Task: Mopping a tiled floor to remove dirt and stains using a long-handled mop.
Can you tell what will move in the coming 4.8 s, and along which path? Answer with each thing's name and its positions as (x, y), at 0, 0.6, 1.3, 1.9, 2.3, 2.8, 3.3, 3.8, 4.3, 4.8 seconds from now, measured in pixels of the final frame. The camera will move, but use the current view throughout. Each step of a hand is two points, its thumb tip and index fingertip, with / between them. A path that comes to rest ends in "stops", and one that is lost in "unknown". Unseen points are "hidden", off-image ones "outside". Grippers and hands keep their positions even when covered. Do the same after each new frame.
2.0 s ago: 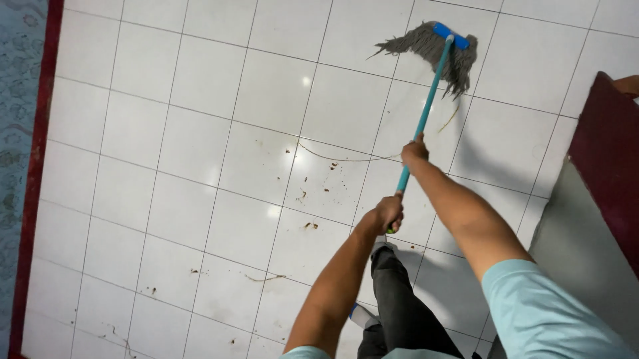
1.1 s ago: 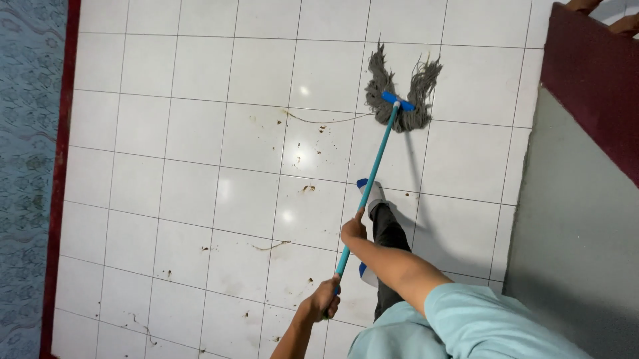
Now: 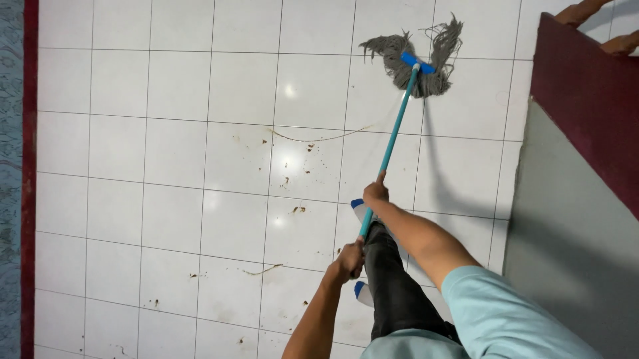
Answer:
string mop with teal handle: (393, 136) (361, 210) (355, 138) (356, 242) (388, 193) (464, 59) (458, 150) (450, 237) (493, 127) (505, 127)
left hand: (358, 235)/(367, 257) (334, 335)/(339, 358) (341, 241)/(352, 258) outside (361, 309)/(365, 338) (459, 151)/(470, 168) (438, 263)/(446, 284) outside (466, 232)/(471, 254) (478, 233)/(483, 252)
right hand: (372, 185)/(386, 172) (347, 269)/(357, 247) (348, 189)/(357, 170) (346, 297)/(353, 271) (369, 248)/(379, 224) (448, 106)/(456, 91) (436, 206)/(444, 187) (426, 297)/(435, 272) (464, 184)/(473, 164) (477, 181)/(486, 162)

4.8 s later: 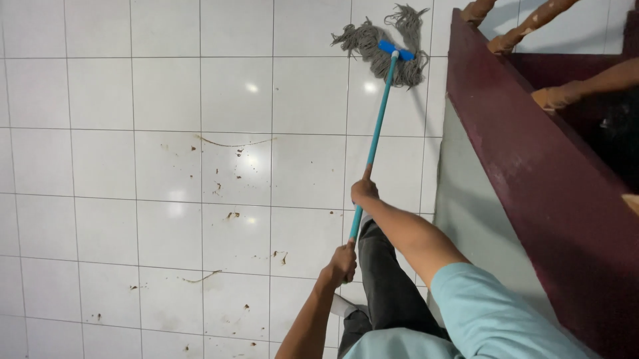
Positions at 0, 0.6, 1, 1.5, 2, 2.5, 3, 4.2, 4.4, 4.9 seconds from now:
string mop with teal handle: (377, 130) (359, 250) (390, 216) (405, 231) (394, 305) (448, 186) (471, 106) (365, 212) (358, 150) (337, 203)
left hand: (350, 236)/(359, 253) outside (369, 337)/(372, 346) (377, 357)/outside outside (447, 302)/(457, 312) (479, 206)/(491, 214) (363, 333)/(369, 347) (366, 259)/(373, 270) (340, 316)/(347, 327)
right hand: (360, 182)/(370, 164) (342, 295)/(355, 270) (370, 236)/(366, 242) (383, 241)/(378, 245) (370, 297)/(367, 297) (435, 218)/(439, 205) (460, 139)/(463, 130) (363, 243)/(367, 227) (363, 180)/(367, 166) (340, 229)/(348, 212)

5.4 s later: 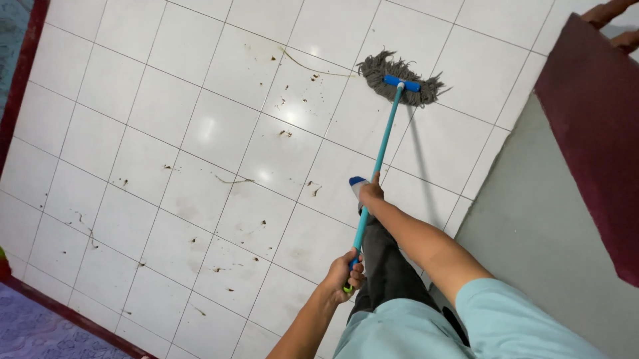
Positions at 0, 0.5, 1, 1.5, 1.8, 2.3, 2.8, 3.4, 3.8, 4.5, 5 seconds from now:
string mop with teal handle: (384, 145) (392, 27) (371, 24) (312, 90) (285, 79) (246, 7) (297, 2) (426, 70) (484, 88) (483, 64) (558, 17)
left hand: (354, 246)/(358, 257) (371, 113)/(375, 119) (341, 111)/(345, 117) (284, 194)/(288, 202) (265, 188)/(275, 195) (255, 93)/(262, 96) (292, 103)/(296, 114) (374, 154)/(372, 170) (420, 145)/(418, 163) (481, 73)/(481, 85) outside/(618, 3)
right hand: (369, 187)/(381, 170) (384, 72)/(393, 65) (361, 74)/(373, 67) (304, 138)/(316, 125) (280, 129)/(289, 115) (254, 55)/(257, 43) (297, 52)/(304, 43) (402, 112)/(414, 107) (455, 118)/(464, 119) (464, 88)/(477, 81) (534, 37)/(529, 37)

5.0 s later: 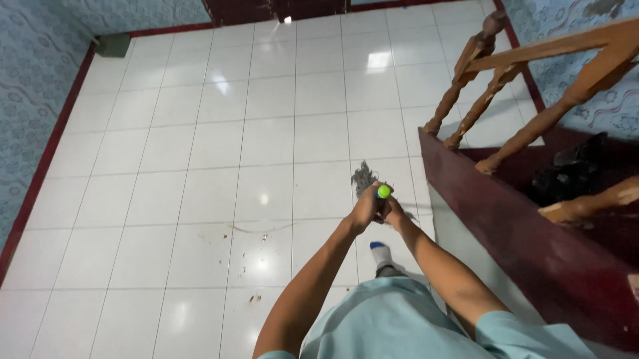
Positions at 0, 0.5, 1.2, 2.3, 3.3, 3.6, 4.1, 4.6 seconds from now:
string mop with teal handle: (379, 193) (414, 132) (430, 34) (434, 122) (435, 333) outside outside outside
left hand: (378, 186)/(393, 195) (428, 112)/(424, 100) outside (481, 60)/(459, 62) (425, 330)/(424, 322) (418, 345)/(416, 346) outside outside
right hand: (381, 195)/(379, 195) (407, 136)/(407, 139) (425, 42)/(423, 46) (443, 101)/(444, 115) outside outside outside outside

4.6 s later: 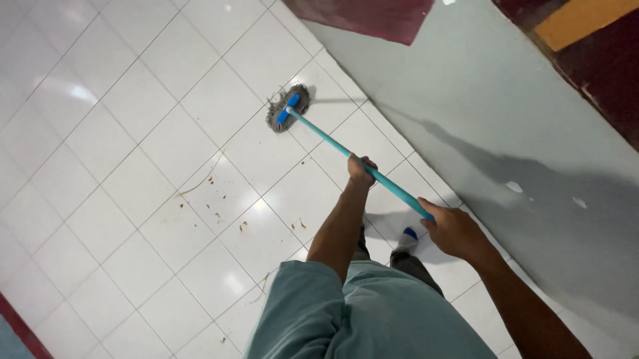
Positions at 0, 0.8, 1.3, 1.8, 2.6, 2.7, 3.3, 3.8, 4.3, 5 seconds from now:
string mop with teal handle: (341, 150) (409, 207) (324, 153) (299, 124) (388, 173) (377, 159) (323, 86) (396, 145) (383, 128) (322, 64)
left hand: (351, 157)/(361, 160) (426, 204)/(436, 202) (359, 167)/(341, 161) (332, 140)/(315, 133) (429, 192)/(405, 183) (416, 178)/(391, 170) (357, 108)/(339, 103) (431, 165)/(407, 155) (419, 150)/(397, 139) (357, 93)/(341, 83)
right hand: (427, 225)/(418, 203) (553, 292)/(542, 269) (402, 216)/(399, 201) (365, 181)/(362, 168) (492, 248)/(486, 233) (475, 231)/(469, 216) (391, 143)/(388, 131) (490, 223)/(484, 207) (467, 200)/(466, 187) (381, 123)/(381, 109)

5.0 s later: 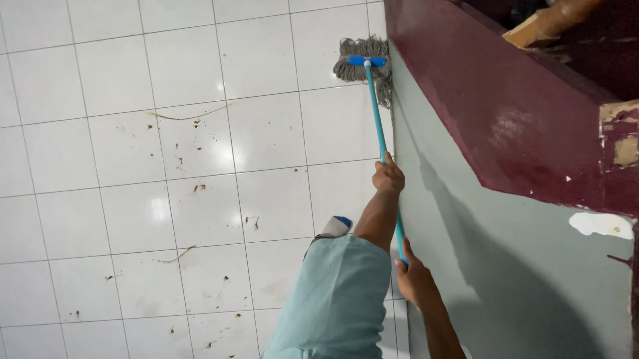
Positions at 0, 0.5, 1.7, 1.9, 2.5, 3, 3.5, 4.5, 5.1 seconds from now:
string mop with teal handle: (380, 134) (365, 247) (228, 159) (219, 164) (284, 285) (246, 239) (217, 179) (340, 284) (230, 145)
left hand: (391, 175)/(382, 153) (390, 276)/(374, 251) (276, 179)/(257, 167) (262, 188)/(246, 172) (324, 313)/(299, 289) (289, 259)/(269, 241) (261, 200)/(244, 184) (377, 314)/(359, 283) (269, 175)/(258, 154)
right hand: (399, 258)/(407, 237) outside (286, 261)/(288, 243) (272, 272)/(276, 250) outside outside/(324, 329) (279, 284)/(285, 260) outside (267, 261)/(282, 237)

